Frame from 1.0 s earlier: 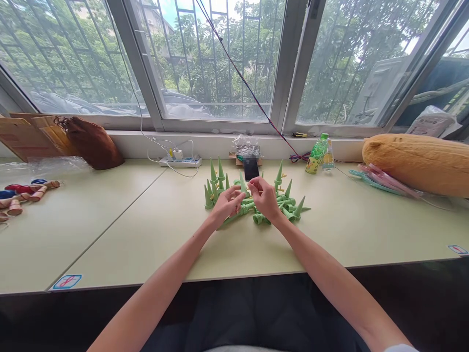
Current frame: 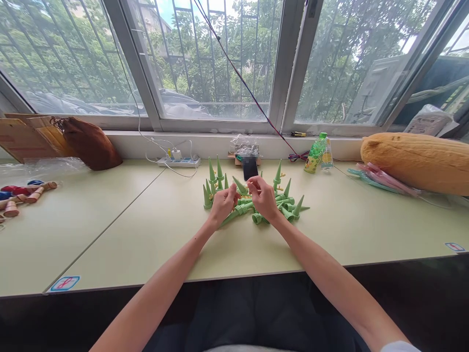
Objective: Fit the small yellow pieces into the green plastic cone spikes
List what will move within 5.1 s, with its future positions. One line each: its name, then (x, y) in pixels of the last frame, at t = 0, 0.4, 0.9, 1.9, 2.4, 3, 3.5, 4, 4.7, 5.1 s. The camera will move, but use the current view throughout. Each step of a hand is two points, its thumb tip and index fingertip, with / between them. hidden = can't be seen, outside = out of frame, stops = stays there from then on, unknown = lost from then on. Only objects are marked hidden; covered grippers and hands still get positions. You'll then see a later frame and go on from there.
left hand: (236, 184)/(240, 200) (240, 186)/(243, 202) (244, 191)/(241, 199) (246, 194)/(240, 184) (231, 181)/(241, 203) (240, 188)/(239, 200) (246, 195)/(240, 197) (237, 185)/(239, 191) (238, 187)/(242, 204) (241, 189)/(244, 201)

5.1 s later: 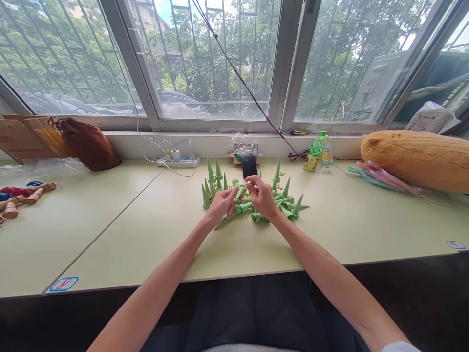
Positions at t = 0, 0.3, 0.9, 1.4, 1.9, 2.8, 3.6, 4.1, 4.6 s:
left hand: (240, 188)/(243, 200) (242, 191)/(241, 196) (243, 194)/(237, 192) (237, 185)/(243, 196) (234, 182)/(247, 204) (245, 193)/(246, 196) (240, 189)/(242, 190) (240, 186)/(245, 202) (245, 194)/(241, 193)

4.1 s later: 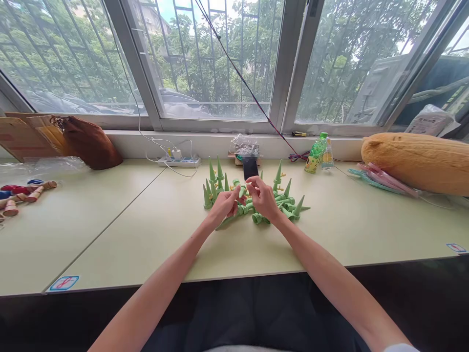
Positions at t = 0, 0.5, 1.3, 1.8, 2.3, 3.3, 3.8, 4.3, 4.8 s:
green plastic cone spike: (243, 192) (241, 187) (239, 187) (241, 193) (238, 183) (241, 192) (241, 188) (241, 188) (244, 185)
left hand: (241, 187)/(246, 203) (247, 194)/(243, 194) (235, 182)/(244, 201) (239, 185)/(246, 199) (245, 193)/(246, 191) (240, 185)/(247, 202) (246, 195)/(241, 199) (248, 197)/(244, 191) (243, 190)/(239, 189)

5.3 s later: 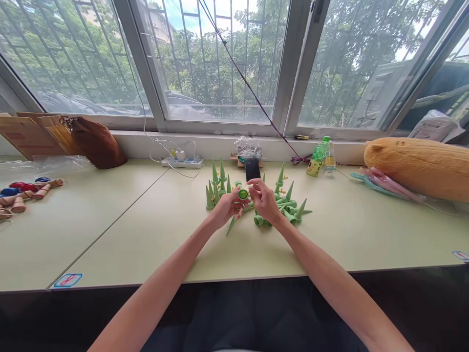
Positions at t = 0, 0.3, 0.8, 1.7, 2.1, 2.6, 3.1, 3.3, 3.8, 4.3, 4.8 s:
left hand: (241, 186)/(248, 202) (247, 192)/(248, 201) (249, 197)/(250, 192) (244, 189)/(248, 205) (250, 196)/(245, 199) (250, 199)/(247, 191) (244, 188)/(246, 198) (240, 185)/(248, 202) (247, 194)/(246, 202) (248, 199)/(251, 192) (245, 190)/(245, 191)

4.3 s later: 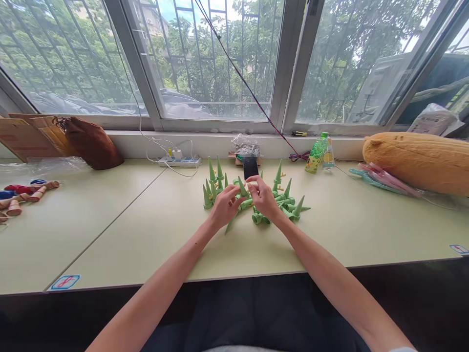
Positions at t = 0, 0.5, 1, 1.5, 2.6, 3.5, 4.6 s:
left hand: (245, 198)/(248, 191) (242, 189)/(242, 189) (240, 186)/(247, 203) (246, 194)/(240, 201) (239, 185)/(245, 198) (247, 199)/(247, 192) (238, 185)/(244, 203)

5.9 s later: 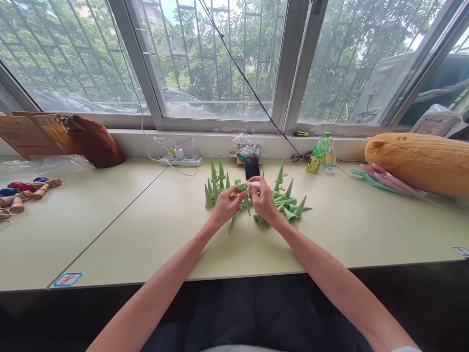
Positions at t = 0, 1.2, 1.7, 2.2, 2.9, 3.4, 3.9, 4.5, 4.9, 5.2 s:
green plastic cone spike: (243, 188) (238, 200) (238, 200) (238, 200) (242, 189) (240, 192) (240, 201) stops
left hand: (250, 195)/(248, 194) (244, 188)/(247, 191) (244, 189)/(246, 188) (244, 189)/(245, 186) (248, 193)/(244, 187) (245, 195)/(240, 190) (242, 197)/(238, 195) (239, 189)/(236, 195) stops
right hand: (249, 184)/(249, 184) (242, 192)/(240, 193) (242, 192)/(242, 195) (242, 193)/(242, 194) (261, 176)/(259, 180) (264, 188)/(259, 187) (262, 189)/(257, 190) (263, 191)/(252, 188) (261, 192)/(252, 190) (259, 191)/(254, 189)

